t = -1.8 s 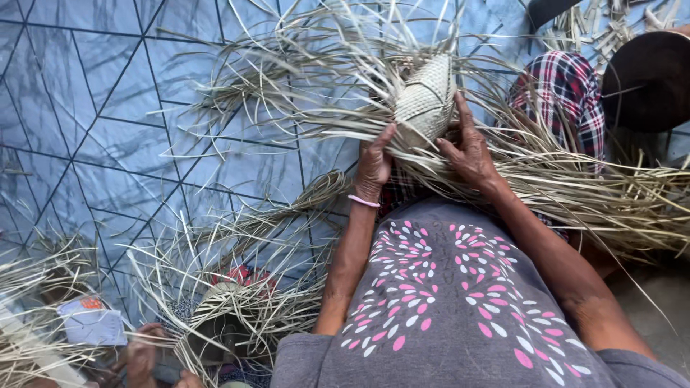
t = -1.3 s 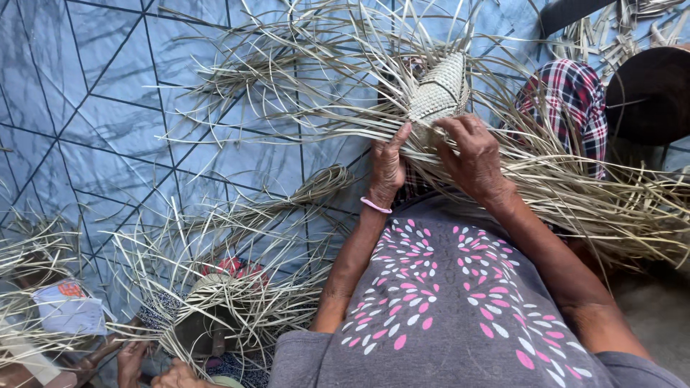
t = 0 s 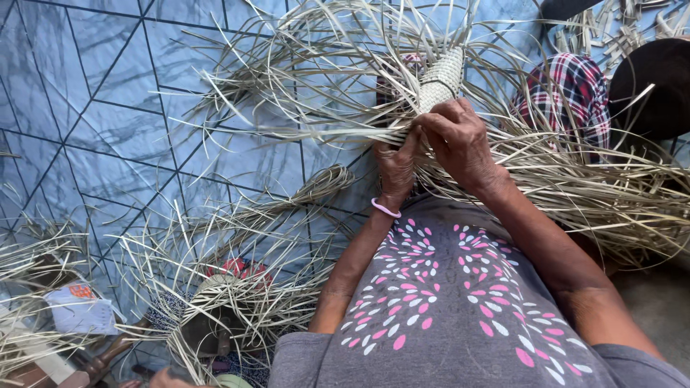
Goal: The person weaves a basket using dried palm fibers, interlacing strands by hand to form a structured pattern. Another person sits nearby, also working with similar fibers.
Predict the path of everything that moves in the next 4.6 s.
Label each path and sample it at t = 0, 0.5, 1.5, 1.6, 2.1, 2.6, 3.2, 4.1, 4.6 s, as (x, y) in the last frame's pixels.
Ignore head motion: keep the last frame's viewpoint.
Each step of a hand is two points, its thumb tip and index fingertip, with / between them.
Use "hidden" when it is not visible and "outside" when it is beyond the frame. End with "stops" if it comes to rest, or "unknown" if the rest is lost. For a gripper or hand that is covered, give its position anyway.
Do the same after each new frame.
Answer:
partly woven palm fiber basket: (439, 84) (446, 80) (466, 86) (466, 81) (451, 87) (439, 88) (439, 89) stops
left hand: (424, 130)/(415, 121) (427, 129)/(412, 124) (439, 110)/(431, 99) (441, 106)/(429, 92) (437, 121)/(431, 113) (424, 114)/(419, 106) (424, 126)/(421, 119) (434, 137)/(432, 126) (439, 133)/(436, 111)
right hand: (421, 123)/(417, 123) (426, 124)/(426, 120) (399, 191)/(410, 149) (430, 161)/(473, 88) (421, 175)/(458, 106) (431, 125)/(448, 106) (422, 110)/(417, 106) (429, 108)/(435, 110) (424, 120)/(423, 112)

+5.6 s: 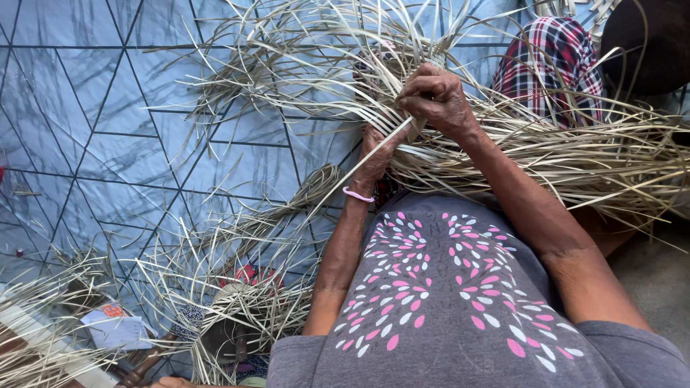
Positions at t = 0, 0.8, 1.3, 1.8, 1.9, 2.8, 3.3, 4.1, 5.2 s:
partly woven palm fiber basket: (415, 78) (411, 77) (413, 77) (412, 77) (413, 76) (411, 66) (402, 75) (404, 67) (404, 63)
left hand: (413, 126)/(411, 111) (367, 108)/(379, 122) (388, 156)/(385, 158) (381, 132)/(382, 137) (383, 132)/(383, 137) (397, 138)/(396, 149) (377, 128)/(380, 136) (380, 111)/(383, 122) (376, 115)/(382, 122)
right hand: (403, 98)/(401, 96) (399, 152)/(428, 86) (401, 153)/(425, 86) (400, 152)/(426, 87) (400, 152)/(425, 88) (368, 125)/(382, 110) (383, 42)/(384, 58) (395, 139)/(396, 120) (397, 138)/(396, 133)

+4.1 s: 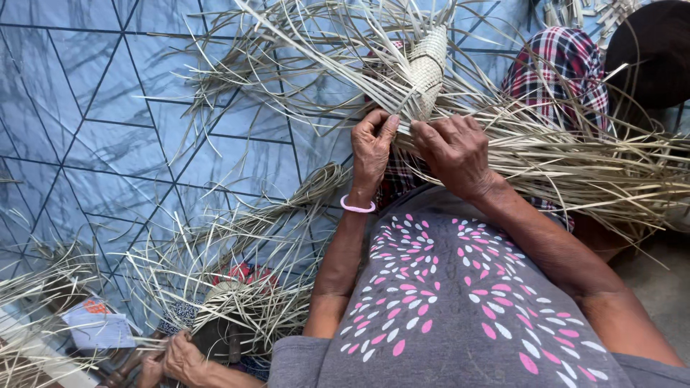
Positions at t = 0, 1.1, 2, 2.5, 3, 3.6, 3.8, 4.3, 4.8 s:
partly woven palm fiber basket: (425, 70) (424, 67) (427, 67) (431, 70) (424, 64) (431, 52) (431, 50) (426, 67) (432, 62)
right hand: (412, 142)/(414, 123) (414, 141)/(413, 136) (416, 129)/(442, 131) (409, 160)/(418, 162) (473, 110)/(468, 110) (397, 98)/(409, 99) (386, 104)/(391, 103) (420, 148)/(427, 145) (417, 127)/(431, 123)

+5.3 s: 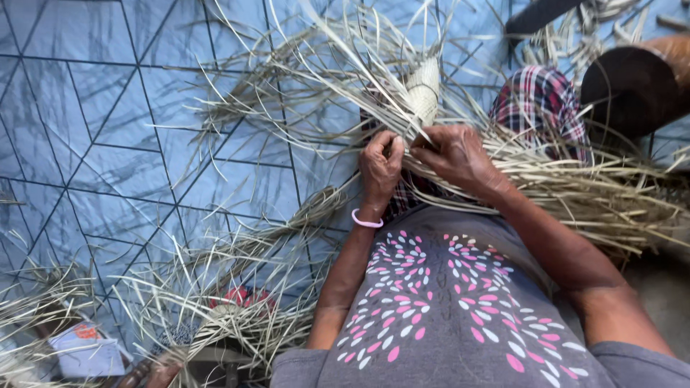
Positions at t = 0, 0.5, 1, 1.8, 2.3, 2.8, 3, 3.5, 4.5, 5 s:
left hand: (397, 136)/(401, 142) (405, 147)/(398, 150) (396, 141)/(401, 146) (397, 140)/(403, 142) (407, 141)/(405, 150) (403, 144)/(402, 154) (401, 146)/(401, 146) (400, 142)/(400, 141) stops
right hand: (410, 152)/(418, 149) (381, 138)/(381, 130) (407, 152)/(430, 158) (419, 158)/(428, 143) (405, 137)/(420, 139) (400, 127)/(415, 132) (392, 137)/(402, 134) (426, 179)/(434, 172) (402, 137)/(400, 138) (395, 131)/(406, 129)

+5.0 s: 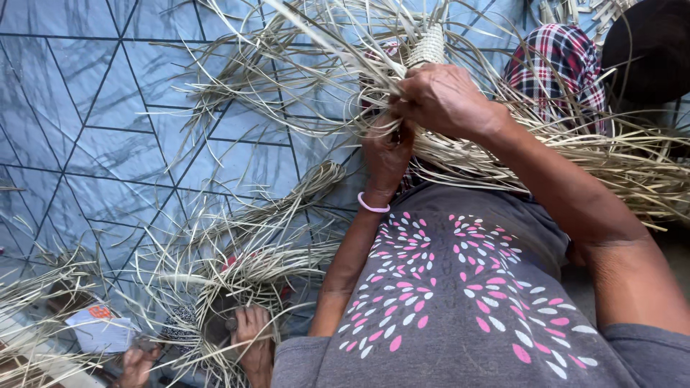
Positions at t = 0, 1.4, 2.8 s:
partly woven palm fiber basket: (424, 58) (424, 69) (423, 75)
left hand: (406, 118)/(406, 125) (406, 112)/(409, 110) (410, 113)/(406, 106)
right hand: (395, 106)/(407, 104) (435, 132)/(453, 132) (437, 164)/(457, 156)

